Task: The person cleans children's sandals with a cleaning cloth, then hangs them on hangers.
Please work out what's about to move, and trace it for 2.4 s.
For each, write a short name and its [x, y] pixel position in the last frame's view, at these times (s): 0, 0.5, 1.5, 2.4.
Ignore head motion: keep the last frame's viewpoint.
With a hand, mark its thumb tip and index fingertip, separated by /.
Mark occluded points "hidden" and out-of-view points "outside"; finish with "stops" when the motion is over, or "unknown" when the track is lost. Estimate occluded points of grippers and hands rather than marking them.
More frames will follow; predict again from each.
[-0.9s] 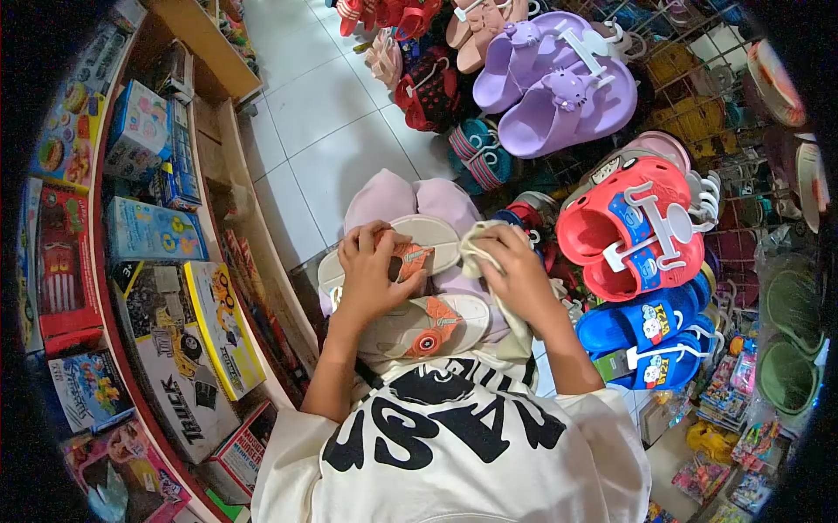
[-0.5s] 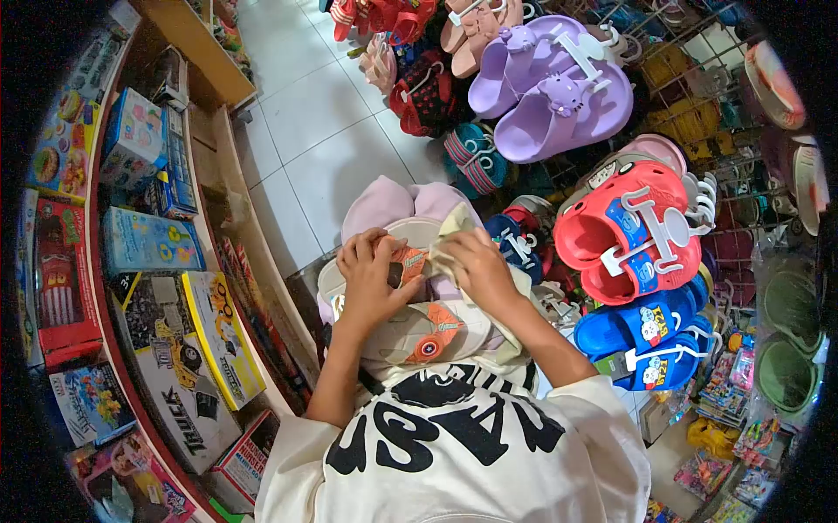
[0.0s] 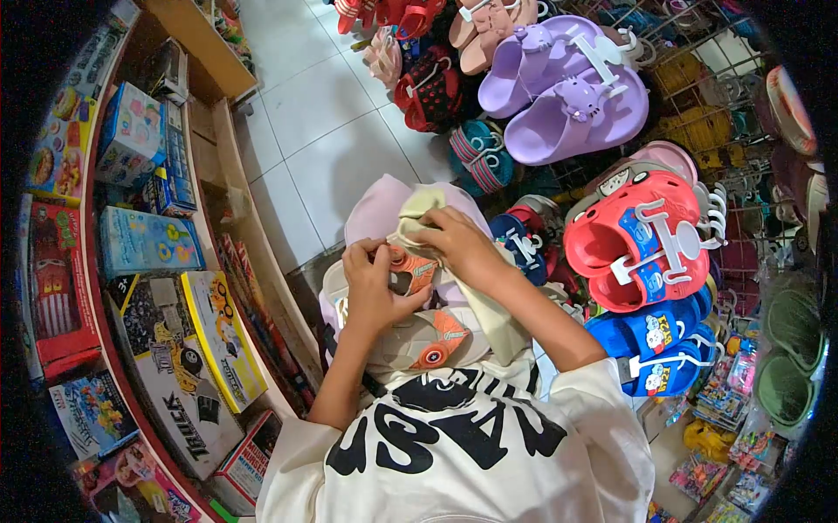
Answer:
beige flip-flop with orange strap: [403, 265] [400, 265] [406, 264] [408, 242]
pale yellow cleaning cloth: [448, 248] [460, 258] [486, 271] [477, 272]
left hand: [423, 288]/[390, 250] [423, 288]/[393, 250] [424, 283]/[398, 251] [422, 266]/[396, 223]
right hand: [429, 247]/[416, 233] [446, 254]/[425, 240] [467, 241]/[463, 221] [467, 256]/[454, 229]

